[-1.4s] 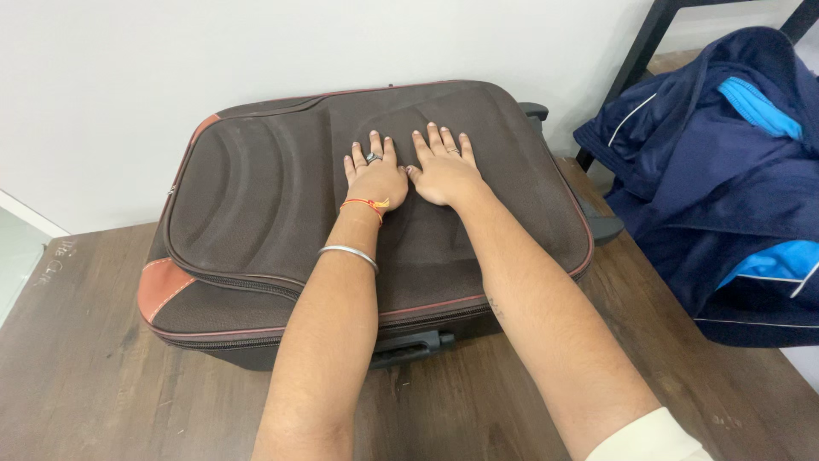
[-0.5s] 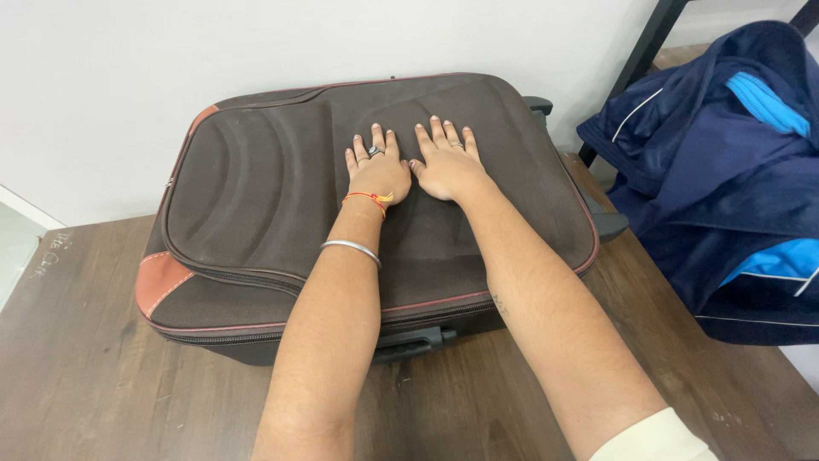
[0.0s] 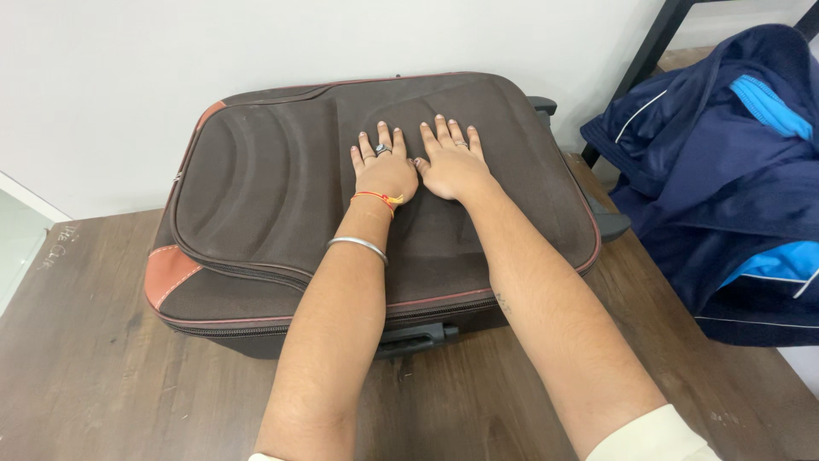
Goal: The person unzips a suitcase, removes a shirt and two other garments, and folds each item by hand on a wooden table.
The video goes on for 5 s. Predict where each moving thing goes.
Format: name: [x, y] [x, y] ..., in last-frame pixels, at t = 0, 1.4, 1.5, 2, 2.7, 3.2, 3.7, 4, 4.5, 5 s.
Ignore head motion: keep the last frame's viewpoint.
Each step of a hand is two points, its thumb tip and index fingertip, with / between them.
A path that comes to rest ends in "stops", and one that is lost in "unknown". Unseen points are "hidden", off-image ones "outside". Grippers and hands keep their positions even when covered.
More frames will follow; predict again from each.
brown suitcase: [375, 206] [408, 216] [415, 220] [408, 232] [408, 215] [383, 205] [378, 222] [370, 226] [380, 223] [362, 229]
left hand: [411, 160]/[394, 128] [246, 160]/[206, 149] [245, 159]/[205, 151] [232, 130]/[242, 127] [181, 174]/[190, 172] [125, 252]/[138, 253] [214, 360]/[221, 353] [339, 364]/[325, 370] [489, 362]/[463, 362] [528, 378]/[495, 375]
right hand: [417, 159]/[424, 124] [322, 213]/[372, 185] [299, 208]/[351, 168] [280, 227]/[307, 169] [287, 377]/[178, 325] [210, 332]/[142, 224] [144, 231]/[152, 207] [158, 223]/[187, 228] [464, 248]/[441, 234] [518, 355]/[513, 336]

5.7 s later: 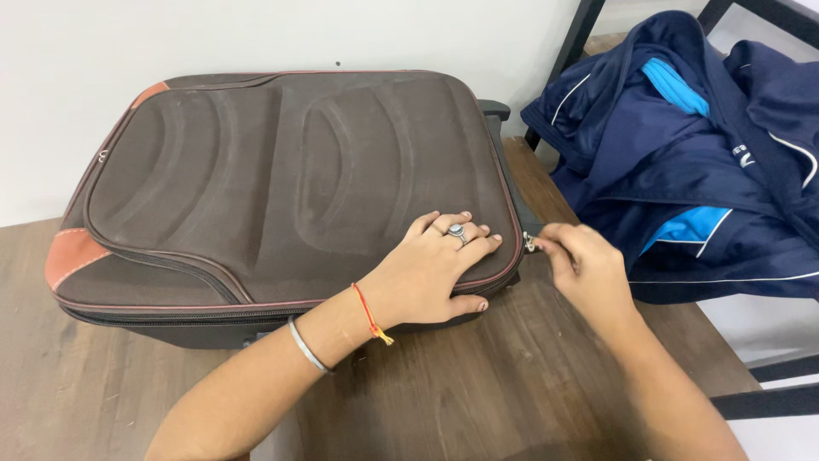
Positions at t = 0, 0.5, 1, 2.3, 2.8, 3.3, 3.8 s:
brown suitcase: [301, 207] [300, 218] [298, 211] [297, 217] [309, 211] [293, 220] [293, 245]
left hand: [484, 313]/[498, 238] [484, 307]/[510, 256] [483, 304]/[513, 250] [407, 198]/[399, 200] [139, 198]/[102, 226] [160, 164]/[117, 182] [319, 186]/[347, 153]
right hand: [541, 241]/[543, 235] [498, 138]/[503, 134] [437, 64]/[442, 67] [428, 202]/[466, 148] [437, 266]/[469, 204] [500, 258]/[503, 202] [450, 101]/[463, 83]

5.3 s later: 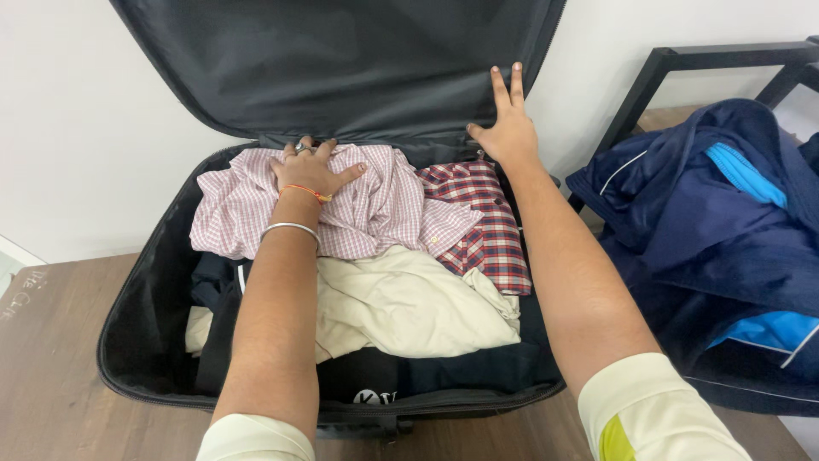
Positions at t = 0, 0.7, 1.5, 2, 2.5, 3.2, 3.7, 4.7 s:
brown suitcase: [348, 275] [346, 297] [342, 320] [270, 334] [112, 408] [73, 408] [41, 424] [36, 438]
left hand: [365, 171]/[332, 142] [358, 174]/[308, 155] [335, 196]/[273, 174] [245, 219]/[172, 215] [4, 347]/outside outside outside outside
right hand: [470, 137]/[495, 67] [464, 164]/[475, 97] [535, 330]/[527, 323] [477, 255]/[490, 274] [288, 221]/[309, 233] [240, 309]/[252, 279] [197, 324]/[217, 287] [198, 308]/[217, 275]

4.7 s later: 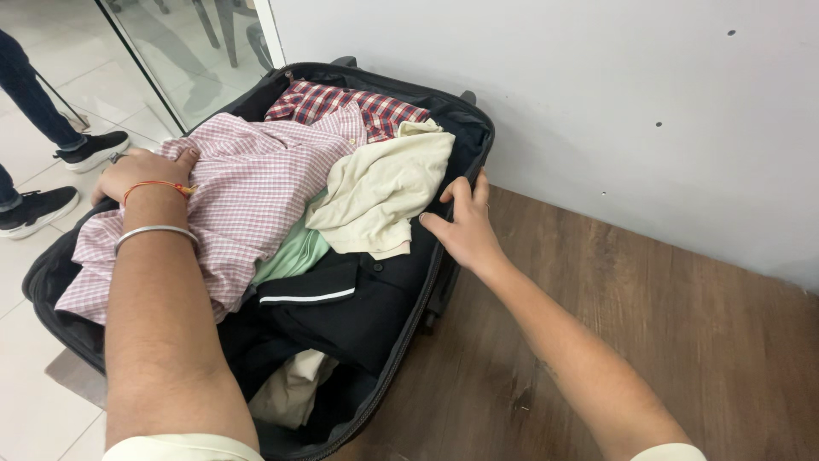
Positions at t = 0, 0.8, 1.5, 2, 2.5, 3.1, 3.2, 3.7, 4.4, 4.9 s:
brown suitcase: [275, 250] [286, 257] [296, 235] stops
pink checked shirt: [230, 205] [230, 205] [217, 209] [211, 204] [274, 151] [613, 332] [609, 330] [607, 341] [626, 297] [606, 331]
left hand: [199, 150]/[139, 164] [205, 147]/[143, 157] [244, 120]/[206, 104] [309, 181]/[300, 174] [260, 68]/[262, 57] [607, 361]/[621, 333] [597, 364]/[599, 328] [578, 369]/[585, 331] [581, 363]/[578, 326] [561, 324]/[531, 281]
right hand: [423, 217]/[447, 197] [307, 190]/[323, 148] [333, 202]/[345, 147] [376, 133]/[389, 112] [545, 254]/[555, 238] [704, 380]/[711, 373] [702, 383]/[709, 376] [818, 447]/outside [672, 299]/[703, 282] [648, 356]/[655, 338]

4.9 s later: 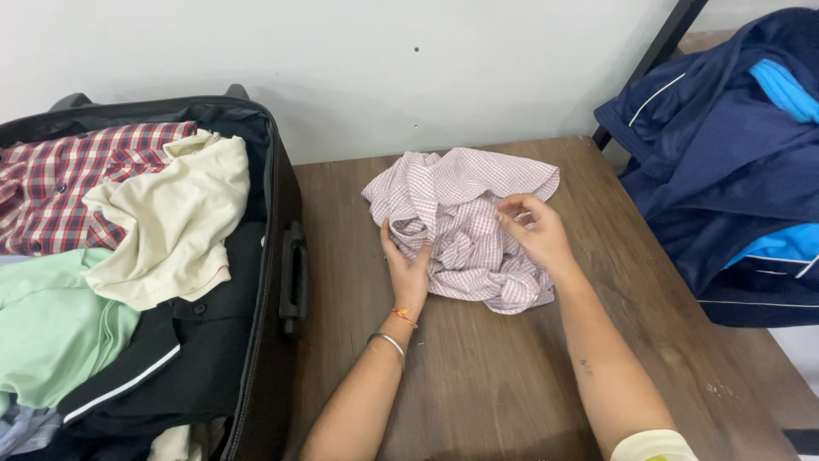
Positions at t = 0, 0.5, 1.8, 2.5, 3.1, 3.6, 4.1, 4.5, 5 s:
pink checked shirt: [467, 228] [488, 261] [496, 269] [508, 267] [462, 263] [472, 254] [488, 298] [498, 287] [497, 285]
left hand: [426, 242]/[387, 220] [420, 255]/[393, 220] [430, 249]/[416, 226] [457, 267]/[439, 226] [385, 245]/[419, 237] [363, 232]/[384, 225] [403, 250]/[420, 244] [414, 257]/[430, 253] [381, 255]/[368, 259]
right hand: [494, 230]/[494, 213] [446, 286]/[447, 283] [464, 288]/[483, 204] [558, 192]/[541, 185] [484, 229]/[498, 188] [514, 241]/[522, 220] [459, 299]/[483, 256] [580, 192]/[592, 176] [475, 247]/[478, 225]

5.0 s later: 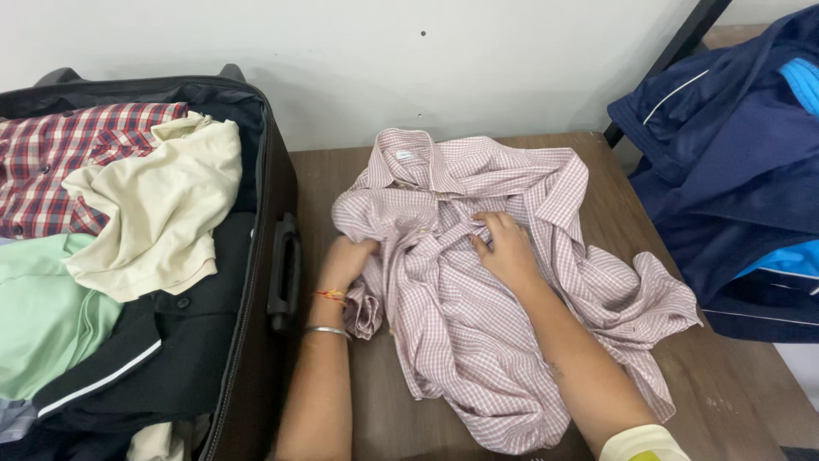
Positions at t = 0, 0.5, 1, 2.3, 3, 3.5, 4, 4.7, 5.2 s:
pink checked shirt: [493, 282] [485, 280] [481, 280] [480, 281] [481, 285] [481, 285] [475, 292] stops
left hand: [376, 247]/[363, 249] [408, 238]/[414, 222] [413, 243]/[411, 240] [427, 238]/[428, 233] [434, 241]/[434, 231] [429, 241]/[424, 230] [410, 244]/[397, 214] [439, 250]/[430, 207] [430, 248]/[429, 217]
right hand: [472, 242]/[477, 220] [459, 246]/[458, 231] [457, 229]/[462, 221] [476, 227]/[466, 220] [465, 223]/[469, 218] [444, 254]/[451, 251] [443, 248]/[441, 228] [459, 237]/[471, 239] [443, 244]/[444, 231]

